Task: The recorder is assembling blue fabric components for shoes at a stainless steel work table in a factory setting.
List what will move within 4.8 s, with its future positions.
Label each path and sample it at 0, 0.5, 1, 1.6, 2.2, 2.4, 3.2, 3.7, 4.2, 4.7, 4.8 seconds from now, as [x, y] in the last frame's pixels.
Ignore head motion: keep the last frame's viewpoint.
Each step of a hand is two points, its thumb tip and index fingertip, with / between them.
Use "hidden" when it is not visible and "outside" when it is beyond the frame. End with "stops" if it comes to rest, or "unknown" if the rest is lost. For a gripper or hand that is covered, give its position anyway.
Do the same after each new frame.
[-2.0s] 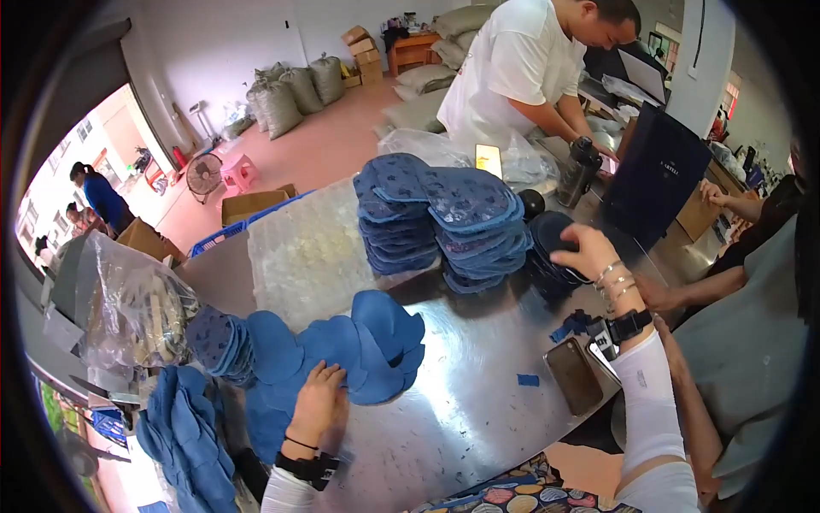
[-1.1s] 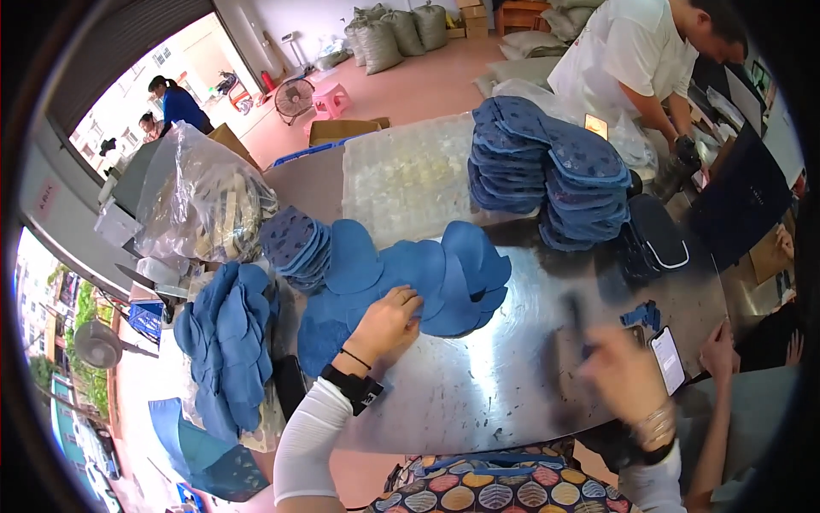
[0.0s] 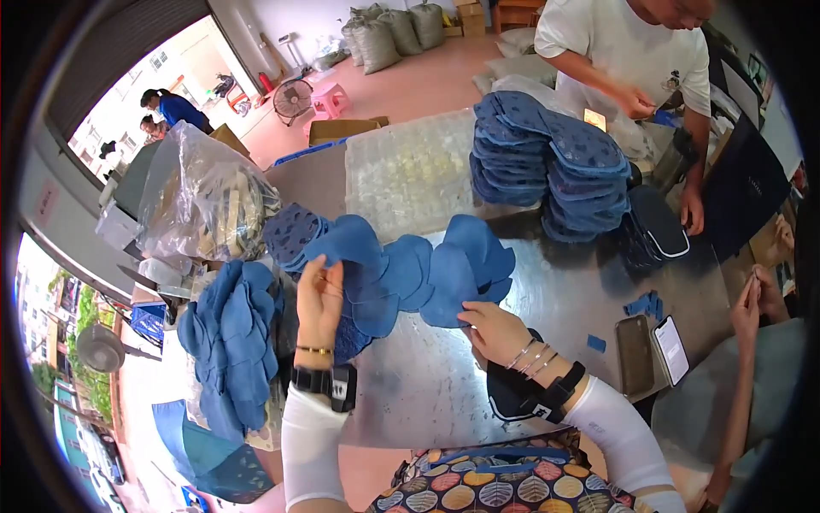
blue fleece lining piece: [346, 244] [509, 399] [520, 385] [517, 377] [517, 377] [517, 378] [520, 381] [520, 382] [523, 376] stops
left hand: [319, 259]/[317, 256] [497, 408]/[494, 380] [503, 408]/[492, 361] [502, 403]/[490, 356] [502, 404]/[489, 357] [502, 405]/[486, 357] [489, 420]/[472, 375] [491, 418]/[471, 375] [505, 389]/[492, 348] [538, 439]/[546, 390] [526, 439]/[529, 388]
right hand: [469, 330]/[464, 316] [523, 390]/[516, 387] [536, 377]/[545, 374] [530, 370]/[542, 369] [530, 369]/[543, 370] [530, 369]/[543, 370] [548, 403]/[562, 373] [549, 401]/[563, 369] [552, 392]/[563, 369] [570, 379]/[571, 369] [572, 378]/[573, 364]

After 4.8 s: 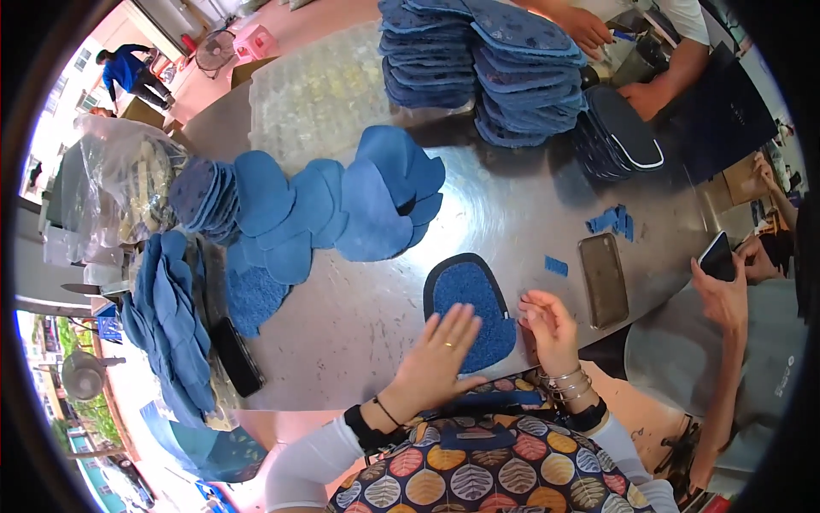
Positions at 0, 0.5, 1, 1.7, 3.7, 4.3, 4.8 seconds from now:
dark patterned shoe upper with white trim: [468, 308] [439, 297] [424, 296] [449, 311] [434, 307] [436, 309] [429, 307]
blue fleece lining piece: [471, 313] [441, 306] [427, 304] [450, 321] [425, 295] stops
left hand: [486, 384]/[481, 324] [463, 358]/[415, 294] [441, 333]/[391, 290] [398, 330]/[392, 306] [464, 344]/[458, 305] [466, 352]/[461, 338] [457, 350]/[451, 341]
right hand: [532, 310]/[531, 292] [493, 309]/[488, 296] [492, 307]/[488, 303] [470, 299]/[473, 287] [492, 311]/[485, 295] [477, 341]/[478, 338] [465, 347]/[471, 348]

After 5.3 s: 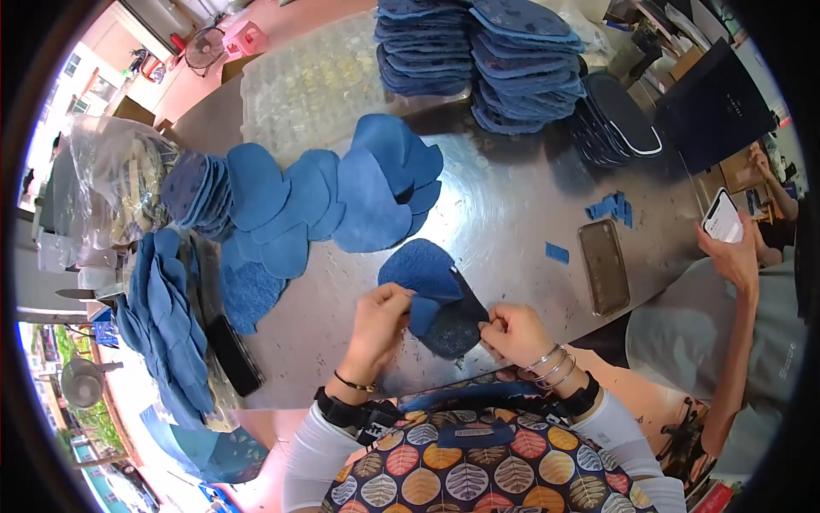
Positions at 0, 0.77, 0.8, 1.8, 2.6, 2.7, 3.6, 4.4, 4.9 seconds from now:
dark patterned shoe upper with white trim: [451, 321] [440, 302] [440, 302] [440, 302] [449, 321] [452, 319] [469, 350] [475, 309] [531, 9]
blue fleece lining piece: [420, 276] [433, 291] [433, 291] [434, 289] [449, 309] [451, 309] hidden hidden hidden
left hand: [409, 297]/[412, 298] [445, 322]/[444, 293] [444, 320]/[442, 286] [475, 358]/[478, 300] [450, 385]/[445, 340] [449, 385]/[446, 339] [441, 345]/[438, 340] [437, 328]/[433, 330] [417, 275]/[427, 262]
right hand: [481, 327]/[493, 332] [470, 290]/[476, 298] [471, 290]/[478, 297] [489, 278]/[490, 282] [491, 329]/[494, 288] [487, 329]/[487, 287] [486, 335]/[483, 323] [504, 286]/[498, 276] [564, 9]/outside

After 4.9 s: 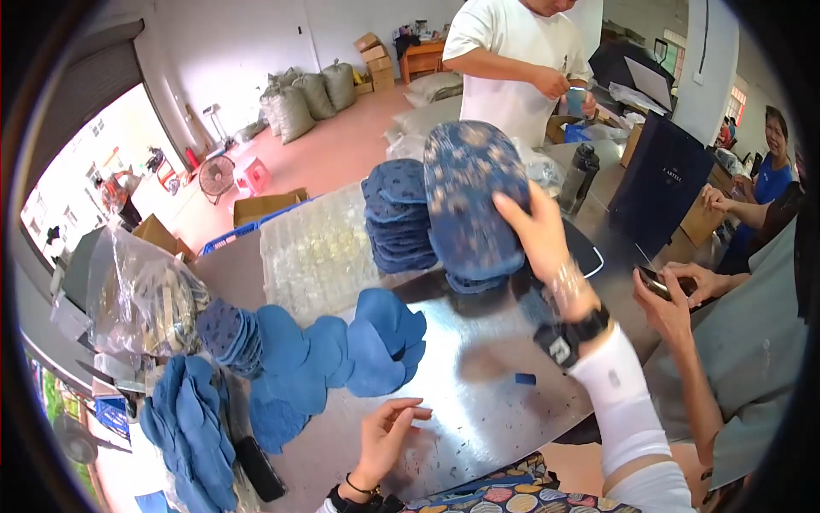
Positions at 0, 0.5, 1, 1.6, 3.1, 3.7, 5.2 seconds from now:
dark patterned shoe upper with white trim: [577, 250] [577, 250] [605, 228] [452, 421] stops
blue fabric lining piece: [372, 359] [372, 359] [372, 359] [374, 358] [288, 350] stops
blue fleece lining piece: hidden hidden hidden hidden [471, 359] [453, 459] [457, 444]
left hand: [412, 411]/[419, 401] [386, 409]/[377, 393] [394, 399]/[381, 379] [379, 344]/[366, 348] [467, 440]/[456, 401] [411, 425]/[454, 419] [439, 450]/[430, 433]
right hand: [495, 199]/[494, 183] [552, 265]/[566, 248] [616, 232]/[617, 229] [412, 359]/[390, 337] [472, 349]/[469, 338] [467, 437]/[458, 417] [473, 436]/[483, 430]

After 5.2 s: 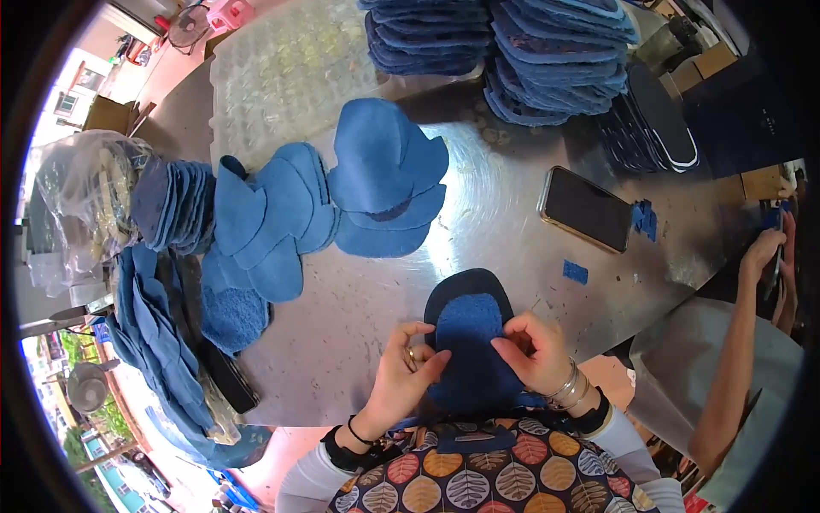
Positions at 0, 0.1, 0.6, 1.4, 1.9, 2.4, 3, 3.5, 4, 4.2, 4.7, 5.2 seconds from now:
blue fleece lining piece: [470, 351] [472, 353] [471, 350] [473, 336] [472, 337] [475, 335] [476, 335] [477, 334] [475, 334] [475, 334] [476, 335] [489, 339]
left hand: [444, 356]/[434, 327] [444, 354]/[438, 328] [455, 351]/[443, 315] [454, 352]/[432, 307] [452, 350]/[427, 307] [444, 375]/[414, 324] [443, 373]/[412, 326] [442, 379]/[412, 333] [441, 378]/[428, 340] [439, 377]/[430, 342] [441, 377]/[433, 341] [500, 333]/[478, 272]
right hand: [494, 343]/[507, 337] [493, 355]/[508, 344] [497, 333]/[511, 332] [499, 318]/[514, 321] [498, 317]/[512, 321] [497, 314]/[511, 318] [515, 354]/[528, 319] [522, 357]/[534, 323] [522, 357]/[533, 323] [520, 357]/[531, 323] [521, 356]/[531, 321] [530, 337]/[536, 318]

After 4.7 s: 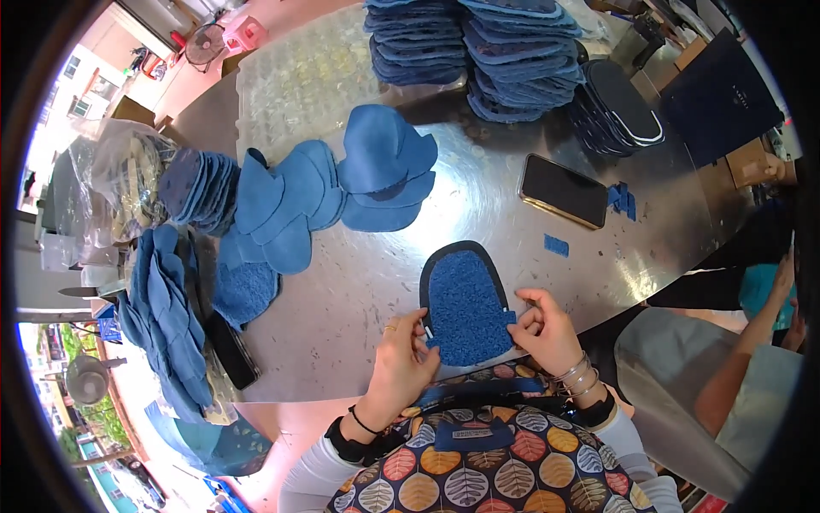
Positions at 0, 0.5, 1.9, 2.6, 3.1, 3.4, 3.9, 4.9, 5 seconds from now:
dark patterned shoe upper with white trim: [464, 299] [464, 299] [429, 301] outside stops
dark patterned shoe upper with white trim: [624, 103] [624, 103] [624, 103] [624, 103] [613, 101] [677, 118] [445, 294] stops
left hand: [435, 351]/[427, 312] [490, 306]/[466, 247] [401, 263]/[398, 234] [355, 270]/[350, 248] [376, 279]/[374, 258] [378, 271]/[369, 248] [381, 178]/[378, 159] [372, 161]/[372, 161] [380, 162]/[378, 161]
right hand: [512, 331]/[520, 297] [520, 311]/[525, 295] [451, 304]/[449, 265] [610, 61]/[623, 56] [616, 127]/[621, 122] [707, 128]/[702, 126] [423, 243]/[416, 206] [429, 190]/[413, 174] [430, 190]/[414, 173]

